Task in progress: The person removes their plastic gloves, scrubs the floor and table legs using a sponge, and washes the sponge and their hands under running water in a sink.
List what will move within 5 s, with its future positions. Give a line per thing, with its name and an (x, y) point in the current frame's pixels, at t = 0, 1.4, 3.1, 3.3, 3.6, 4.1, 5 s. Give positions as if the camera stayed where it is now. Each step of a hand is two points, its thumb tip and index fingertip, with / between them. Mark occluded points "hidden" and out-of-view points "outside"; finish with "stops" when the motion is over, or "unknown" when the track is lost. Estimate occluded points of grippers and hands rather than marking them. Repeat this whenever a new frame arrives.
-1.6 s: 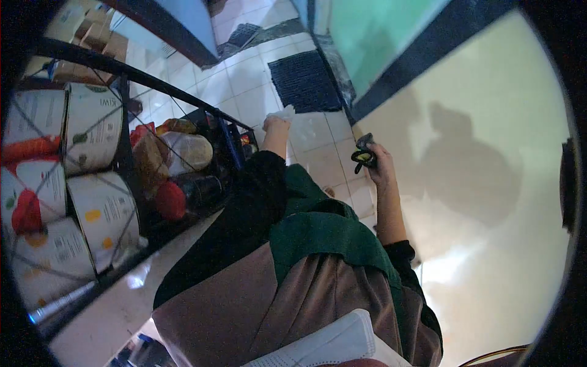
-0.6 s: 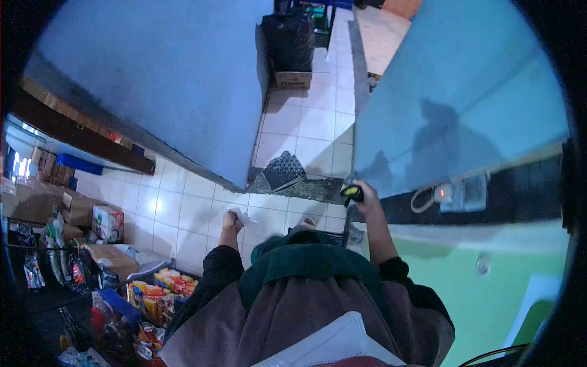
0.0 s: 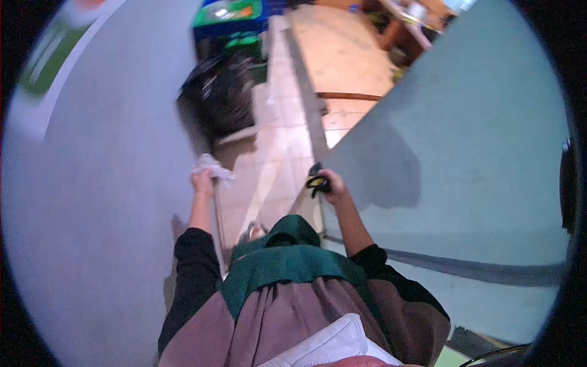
yellow-green and gray cleaning cloth: (317, 181) (347, 42) (384, 4) (386, 4) (389, 2) outside (397, 0)
left hand: (209, 170)/(206, 166) (241, 62)/(237, 60) (331, 6)/(331, 6) outside outside outside outside
right hand: (323, 172)/(318, 173) (349, 38)/(347, 41) (386, 3)/(385, 4) (388, 3)/(387, 4) (391, 1)/(390, 2) outside (399, 1)/(399, 1)

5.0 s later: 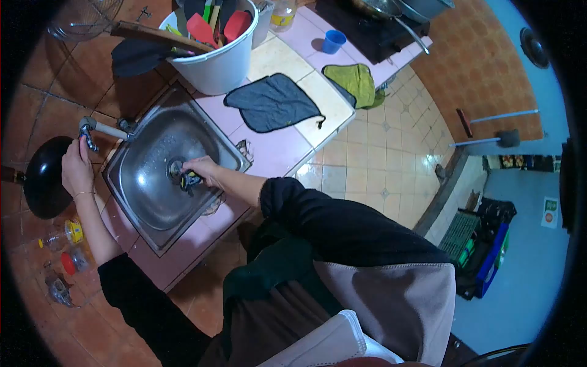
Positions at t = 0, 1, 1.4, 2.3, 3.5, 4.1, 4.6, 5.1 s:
yellow-green and gray cleaning cloth: (190, 179) (190, 178) (188, 176) hidden hidden hidden (152, 196) (152, 196)
left hand: (84, 138)/(80, 141) (148, 179)/(158, 173) (149, 185)/(154, 184) (132, 190)/(142, 173) (137, 179)/(144, 167) (137, 170)/(142, 160) (164, 173)/(158, 162) (147, 172)/(154, 162)
right hand: (183, 170)/(182, 169) (184, 168)/(187, 170) (182, 166)/(184, 168) (159, 149)/(150, 156) (154, 159)/(151, 160) (143, 164)/(143, 177) (174, 149)/(168, 152) (162, 148)/(158, 148)

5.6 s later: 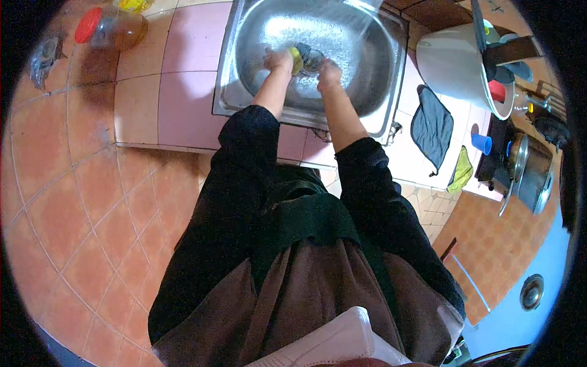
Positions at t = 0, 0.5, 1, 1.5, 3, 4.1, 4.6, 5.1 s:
yellow-green and gray cleaning cloth: (303, 59) (301, 43) (330, 49) (310, 50) (307, 46) (319, 44) (310, 47) (301, 52)
left hand: (285, 48)/(274, 48) (308, 46)/(302, 46) (319, 24)/(321, 25) (299, 46)/(297, 34) (274, 44)/(275, 40) (325, 31)/(317, 25) (283, 43)/(275, 31) outside
right hand: (320, 59)/(320, 56) (317, 57)/(311, 56) (349, 52)/(331, 44) (344, 46)/(342, 42) (353, 45)/(353, 36) (341, 52)/(340, 48) (331, 42)/(324, 38) (324, 48)/(316, 44)

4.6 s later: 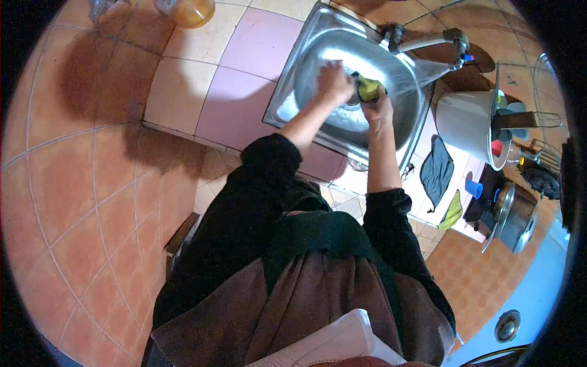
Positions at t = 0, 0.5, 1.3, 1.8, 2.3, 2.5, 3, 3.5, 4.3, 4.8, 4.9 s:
yellow-green and gray cleaning cloth: (369, 88) (359, 93) (367, 92) (368, 94) (376, 99) (381, 99) (370, 94) (377, 93) (355, 87) (359, 85) (360, 85)
left hand: (346, 77)/(340, 64) (334, 25)/(315, 4) (357, 84)/(368, 94) (346, 114)/(348, 103) (367, 127)/(371, 118) (365, 111)/(367, 105) (365, 77)/(376, 85) (370, 79)/(387, 84) (368, 63)/(372, 70) (377, 62)/(382, 70) (376, 60)/(381, 70)
right hand: (380, 86)/(374, 81) (374, 91)/(367, 85) (380, 89)/(378, 85) (395, 82)/(392, 78) (404, 85)/(399, 80) (403, 85)/(399, 79) (382, 99)/(380, 94) (390, 110)/(367, 107) (357, 105)/(365, 96) (341, 118)/(348, 104) (343, 119)/(349, 105)

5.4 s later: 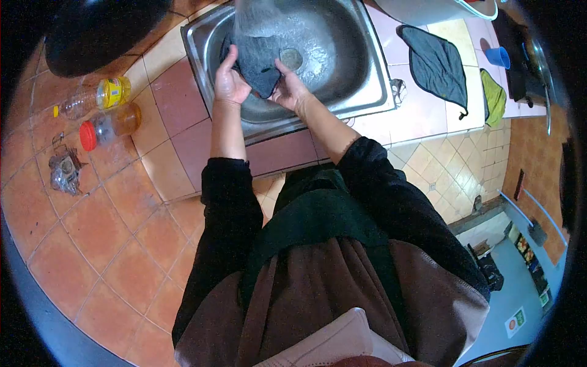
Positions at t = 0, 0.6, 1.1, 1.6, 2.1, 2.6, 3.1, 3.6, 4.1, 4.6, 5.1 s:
yellow-green and gray cleaning cloth: (257, 62) (275, 74) (284, 55) (284, 58) (288, 53) (271, 61) (277, 57) (274, 56) (253, 62) (264, 56) (269, 54)
left hand: (233, 46)/(249, 40) (261, 86)/(266, 81) (271, 45)/(283, 40) (269, 56)/(281, 51) (263, 55)/(272, 50) (256, 52)/(246, 50) (257, 38)/(252, 27) (247, 48)/(239, 39) (215, 56)/(219, 50) (207, 66)/(232, 40) (261, 53)/(265, 42)
right hand: (278, 62)/(264, 67) (285, 69)/(282, 44) (284, 62)/(279, 41) (290, 57)/(285, 33) (304, 50)/(302, 35) (296, 65)/(292, 58) (299, 53)/(287, 61) (284, 59)/(271, 65) (288, 52)/(291, 50) (294, 59)/(302, 41) (300, 52)/(307, 49)

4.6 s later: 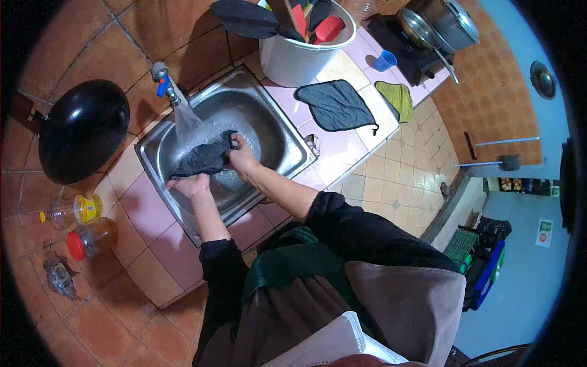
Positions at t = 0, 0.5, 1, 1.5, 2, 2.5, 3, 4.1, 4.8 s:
yellow-green and gray cleaning cloth: (204, 158) (207, 155) (210, 161) (206, 160) (206, 166) (215, 176) (204, 165) (209, 169) (200, 158)
left hand: (165, 175)/(177, 151) (201, 156)/(201, 146) (199, 159)/(198, 153) (196, 173)/(189, 152) (199, 160)/(204, 153) (203, 158)/(211, 159) (193, 152)/(196, 158) (187, 165)/(193, 160) (206, 163)/(197, 150)
right hand: (225, 153)/(226, 138) (228, 147)/(233, 142) (228, 147)/(222, 153) (231, 145)/(228, 147) (219, 149)/(216, 150) (199, 150)/(204, 156) (204, 145)/(209, 151) (217, 163)/(211, 162) (210, 156)/(212, 149)

